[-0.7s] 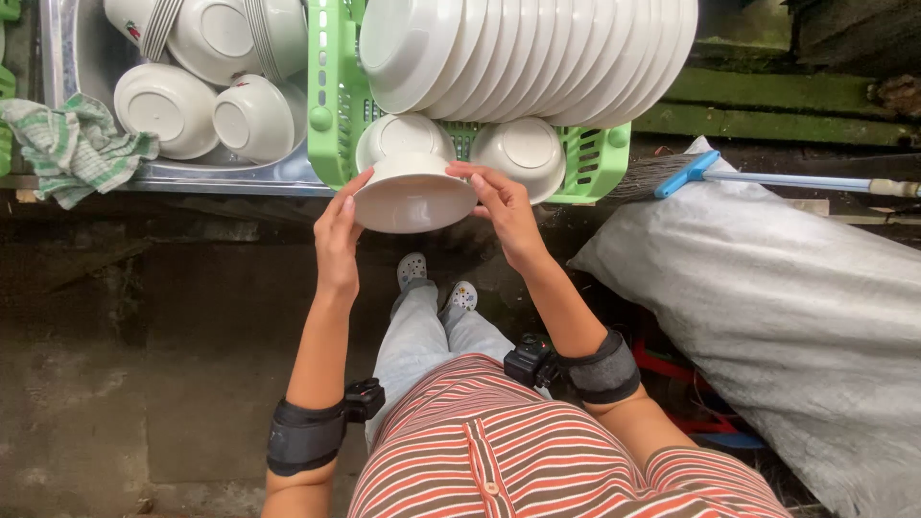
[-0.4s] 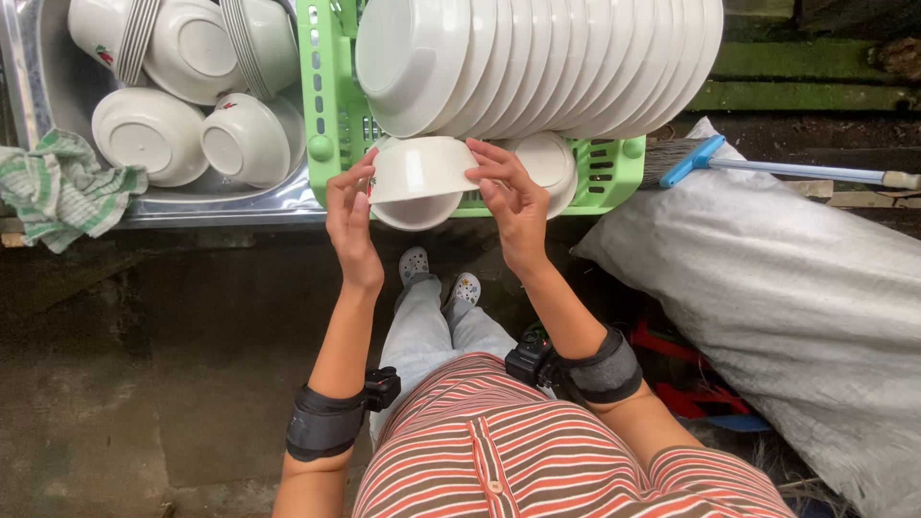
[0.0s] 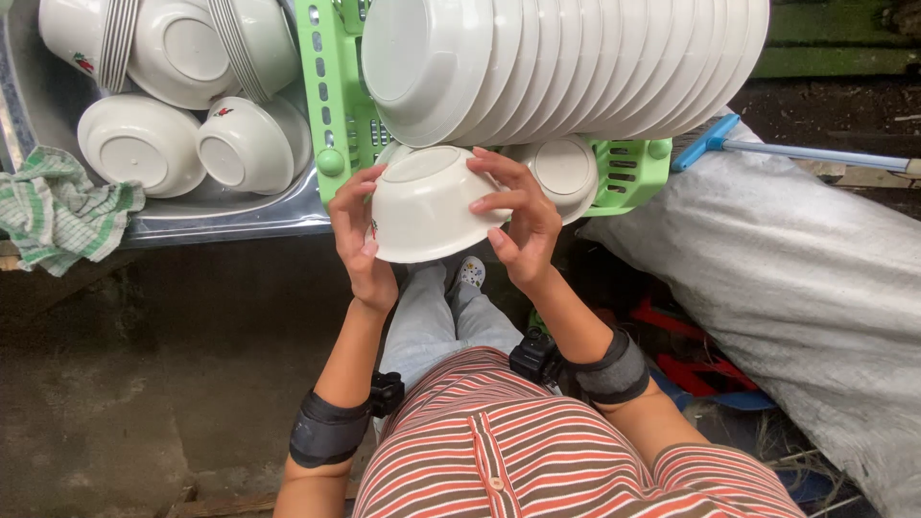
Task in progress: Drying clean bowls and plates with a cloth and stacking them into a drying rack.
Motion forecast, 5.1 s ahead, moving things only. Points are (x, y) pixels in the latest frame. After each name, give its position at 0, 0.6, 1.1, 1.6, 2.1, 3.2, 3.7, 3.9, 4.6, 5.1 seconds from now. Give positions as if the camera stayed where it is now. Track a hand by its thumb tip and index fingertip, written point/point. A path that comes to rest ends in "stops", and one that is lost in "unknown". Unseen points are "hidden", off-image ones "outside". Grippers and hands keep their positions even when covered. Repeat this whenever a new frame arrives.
white bowl with red motif: (436, 204) (458, 193) (471, 192) (370, 171) stops
white ceramic bowl: (141, 145) (141, 145) (141, 145) (141, 145) (141, 145) (141, 145) (141, 145) (141, 145) (141, 145) (173, 131)
left hand: (376, 239)/(371, 182) (429, 213)/(424, 167) (433, 185)/(423, 145) (442, 245)/(416, 211) (437, 362)/(415, 335) (176, 453)/(147, 429) (130, 328)/(113, 296) (144, 239)/(111, 198) (212, 168)/(208, 103) (216, 168)/(192, 95)
right hand: (489, 228)/(480, 207) (457, 223)/(447, 191) (483, 190)/(475, 162) (497, 234)/(506, 202) (472, 322)/(456, 301) (242, 345)/(214, 328) (228, 235)/(208, 211) (231, 210)/(213, 185) (249, 189)/(245, 161) (278, 169)/(278, 144)

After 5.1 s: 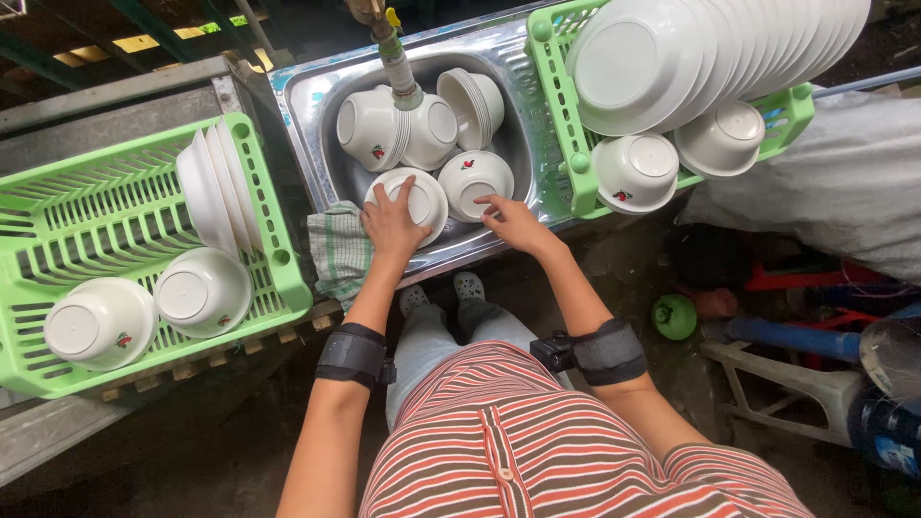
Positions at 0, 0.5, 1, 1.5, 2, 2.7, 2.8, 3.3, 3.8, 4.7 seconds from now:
white ceramic bowl: (407, 206) (427, 193) (429, 191) (431, 193) (433, 206) (451, 198) (444, 208) (438, 214) (421, 229) (465, 214)
green and white checked cloth: (340, 250) (340, 250) (340, 250) (340, 250) (340, 250) (340, 250) (340, 250) (340, 250) (340, 250) (377, 250)
left hand: (427, 230)/(412, 176) (442, 225)/(411, 163) (444, 220)/(399, 162) (449, 231)/(411, 174) (443, 238)/(401, 179) (447, 214)/(375, 150) (469, 229)/(425, 159) (463, 236)/(443, 190) (446, 241)/(406, 178) (403, 266)/(393, 248)
right hand: (482, 219)/(476, 199) (475, 201)/(473, 185) (471, 180)/(459, 189) (470, 170)/(458, 174) (475, 157)/(475, 158) (485, 158)/(464, 164) (466, 167)/(447, 175) (463, 176)/(448, 185) (504, 144)/(485, 149) (495, 186)/(476, 188)

